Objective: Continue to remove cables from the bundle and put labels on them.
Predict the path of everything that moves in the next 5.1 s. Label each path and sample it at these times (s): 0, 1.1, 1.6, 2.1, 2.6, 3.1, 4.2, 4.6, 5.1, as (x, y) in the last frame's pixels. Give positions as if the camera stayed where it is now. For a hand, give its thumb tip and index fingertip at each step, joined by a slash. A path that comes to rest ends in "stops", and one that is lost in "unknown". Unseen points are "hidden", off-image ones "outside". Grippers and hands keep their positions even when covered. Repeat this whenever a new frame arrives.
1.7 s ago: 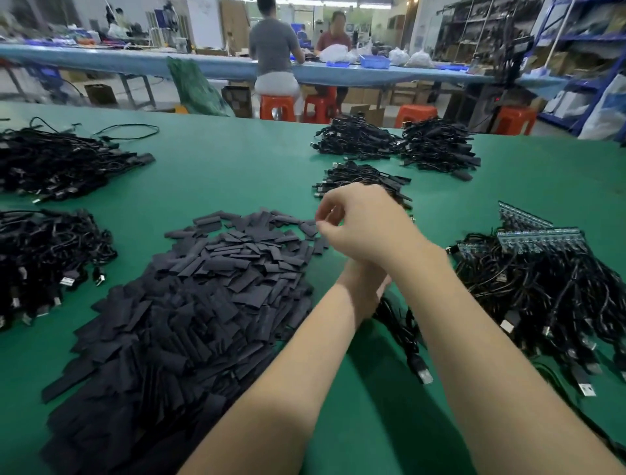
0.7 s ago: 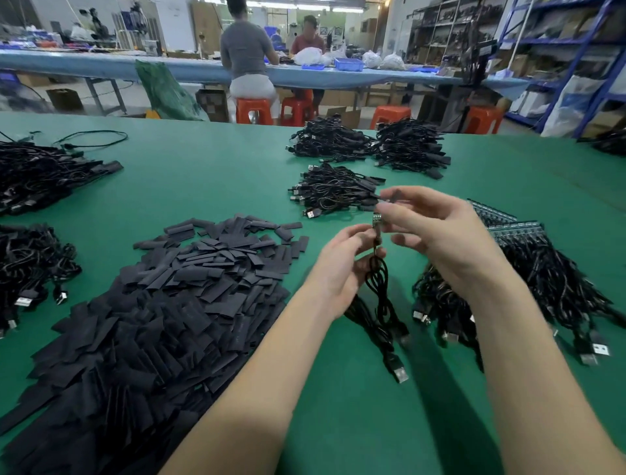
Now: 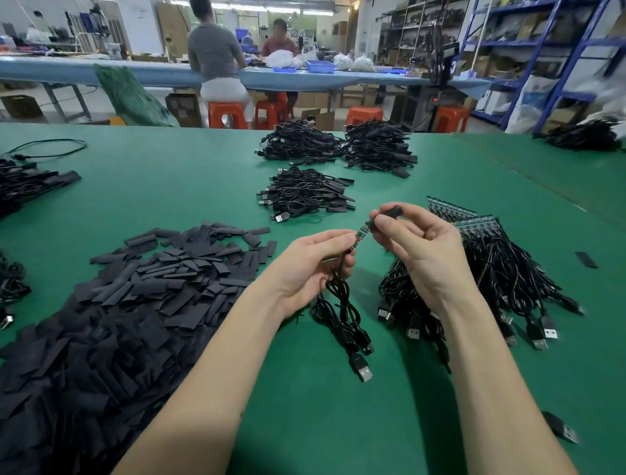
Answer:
coiled black USB cable: (340, 292) (342, 288) (354, 281) (356, 273) (324, 175) (321, 182) hidden hidden hidden
coiled black USB cable: hidden (294, 310) (294, 310) (294, 310) (294, 310) (294, 310) (278, 320) (281, 332) (286, 345)
coiled black USB cable: (338, 330) (338, 330) (338, 330) (338, 330) (338, 330) (338, 330) (335, 329) (340, 334) (347, 343)
flat black label sleeve: (387, 214) (376, 230) (375, 222) (383, 216) (360, 165) (349, 179) hidden hidden hidden
left hand: (354, 242)/(359, 239) (362, 250)/(357, 248) (365, 244)/(359, 239) (371, 244)/(357, 228) (326, 178)/(324, 171) (321, 198)/(314, 184) (264, 261)/(245, 251) (282, 259)/(269, 257) (307, 243)/(307, 250)
right hand: (381, 221)/(381, 209) (372, 231)/(364, 233) (373, 220)/(375, 206) (381, 213)/(390, 202) (360, 225)/(363, 223) (337, 247)/(333, 250) (308, 270)/(313, 273) (309, 283)/(322, 264) (315, 260)/(318, 261)

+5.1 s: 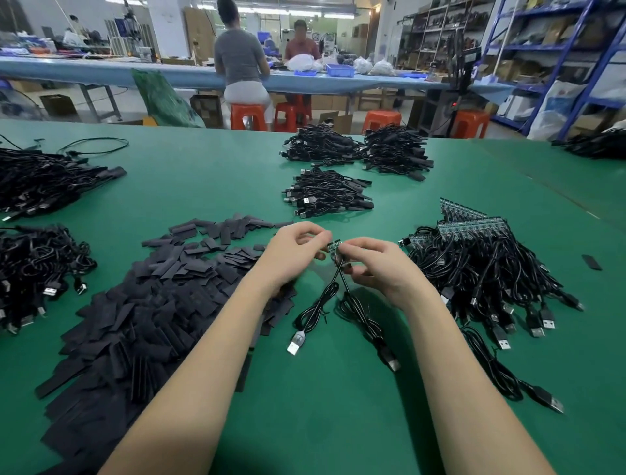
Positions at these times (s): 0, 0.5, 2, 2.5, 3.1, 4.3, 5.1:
coiled black USB cable: (315, 309) (318, 303) (341, 287) (331, 285) (320, 284) (311, 288) (310, 288)
flat black label sleeve: hidden hidden hidden hidden (346, 196) (373, 224) (365, 239)
left hand: (330, 234)/(329, 240) (342, 244)/(340, 239) (365, 250)/(361, 250) unknown
right hand: (336, 249)/(339, 249) (343, 238)/(338, 239) (348, 209)/(352, 212) (286, 245)/(278, 242) (346, 189)/(336, 185) (373, 228)/(374, 216) (362, 243)/(357, 228)

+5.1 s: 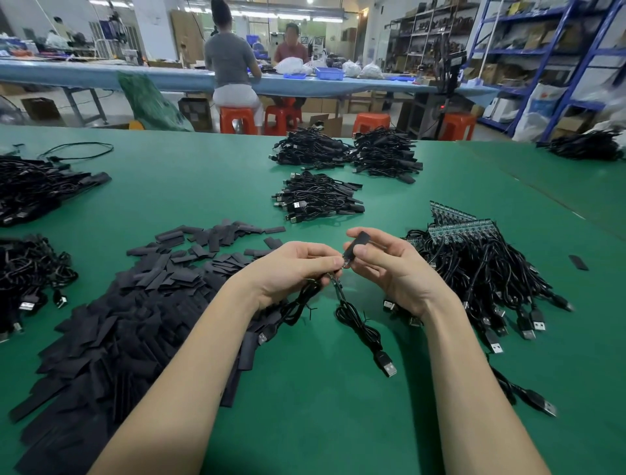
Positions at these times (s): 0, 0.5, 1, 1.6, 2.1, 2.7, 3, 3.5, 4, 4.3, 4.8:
coiled black USB cable: (299, 301) (305, 296) (307, 295) (308, 293) (307, 293) (310, 291) (312, 289) (312, 287) (313, 286) (324, 277) (323, 213)
flat black label sleeve: (356, 246) (369, 241) (361, 242) (367, 239) (358, 241) (350, 239) (349, 240) (346, 238) (344, 238) (364, 230) hidden
left hand: (342, 263)/(347, 266) (349, 260)/(344, 253) (349, 259)/(348, 255) (346, 261)/(347, 256) (346, 258)/(345, 254) (341, 257)/(335, 250) (340, 253)/(334, 248) (339, 251)/(334, 246) (337, 249)/(332, 245) (344, 253)/(337, 249) (322, 217)/(322, 212)
right hand: (353, 250)/(348, 234) (362, 240)/(360, 237) (356, 240)/(352, 239) (362, 237)/(358, 234) (352, 242)/(347, 240) (348, 233)/(351, 224) (349, 232)/(350, 226) (347, 235)/(349, 225) (345, 233)/(348, 226) (367, 227)/(371, 220) (343, 246)/(349, 243)

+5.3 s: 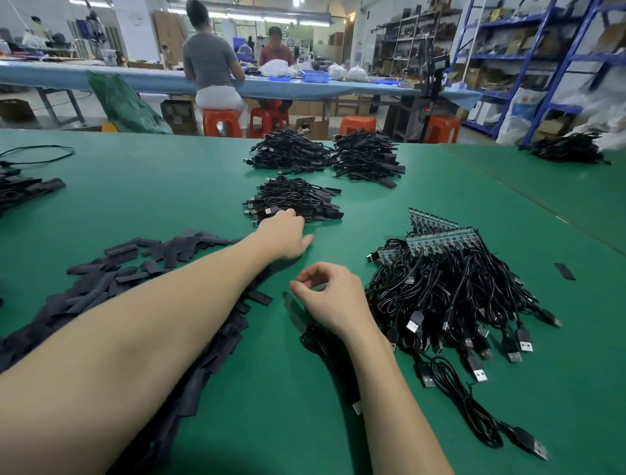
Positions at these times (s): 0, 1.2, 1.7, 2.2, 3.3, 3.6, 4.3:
coiled black USB cable: (321, 345) (318, 333) (316, 340) (312, 337) (288, 352) (282, 361) (274, 346)
left hand: (313, 234)/(297, 224) (311, 266)/(306, 260) (282, 284)/(287, 271) (290, 283)/(293, 273) (309, 280)/(317, 271) (310, 288)/(318, 276) (316, 286)/(306, 275)
right hand: (292, 282)/(299, 285) (303, 282)/(309, 269) (249, 249)/(246, 247) (248, 251)/(247, 245) (323, 247)/(321, 246) (329, 256)/(322, 254) (324, 259)/(319, 261)

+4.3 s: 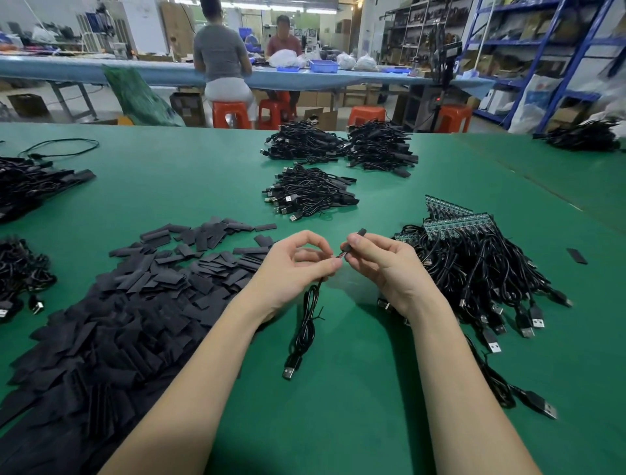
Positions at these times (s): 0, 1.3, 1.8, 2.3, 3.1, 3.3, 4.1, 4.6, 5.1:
coiled black USB cable: (306, 318) (303, 315) (302, 312) (304, 312) (316, 288) (332, 266) (314, 178) hidden hidden
flat black label sleeve: (353, 240) (352, 236) (352, 241) (347, 241) (356, 229) (379, 222) (347, 177) hidden hidden
left hand: (342, 265)/(332, 256) (341, 265)/(336, 258) (338, 260)/(334, 254) (338, 259)/(333, 252) (344, 261)/(331, 249) (339, 261)/(324, 241) (310, 183)/(309, 173) (318, 244)/(309, 235) (338, 260)/(339, 261)
right hand: (350, 241)/(344, 243) (349, 237)/(343, 240) (349, 241)/(344, 242) (342, 241)/(341, 233) (352, 229)/(360, 218) (377, 220)/(385, 213) (329, 245)/(332, 242) (326, 252)/(325, 253) (356, 249)/(353, 251)

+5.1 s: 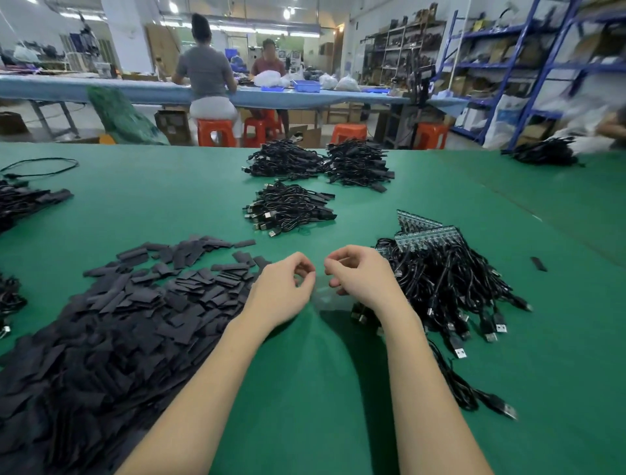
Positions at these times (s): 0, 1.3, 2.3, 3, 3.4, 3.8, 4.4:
black cable bundle on circuit board strip: (438, 272) (399, 261) (303, 302) (299, 310) (298, 312) (298, 317) (301, 338)
coiled black USB cable: hidden hidden hidden hidden hidden (349, 325) (327, 312)
left hand: (313, 274)/(314, 275) (380, 209)/(382, 211) (273, 243)/(278, 246) (318, 237)/(316, 240) (319, 245)/(320, 246) (319, 245)/(320, 248) (315, 236)/(323, 242)
right hand: (329, 263)/(327, 265) (440, 230)/(434, 227) (329, 255)/(323, 259) (320, 247)/(320, 249) (322, 251)/(319, 251) (332, 247)/(334, 250) (321, 233)/(324, 236)

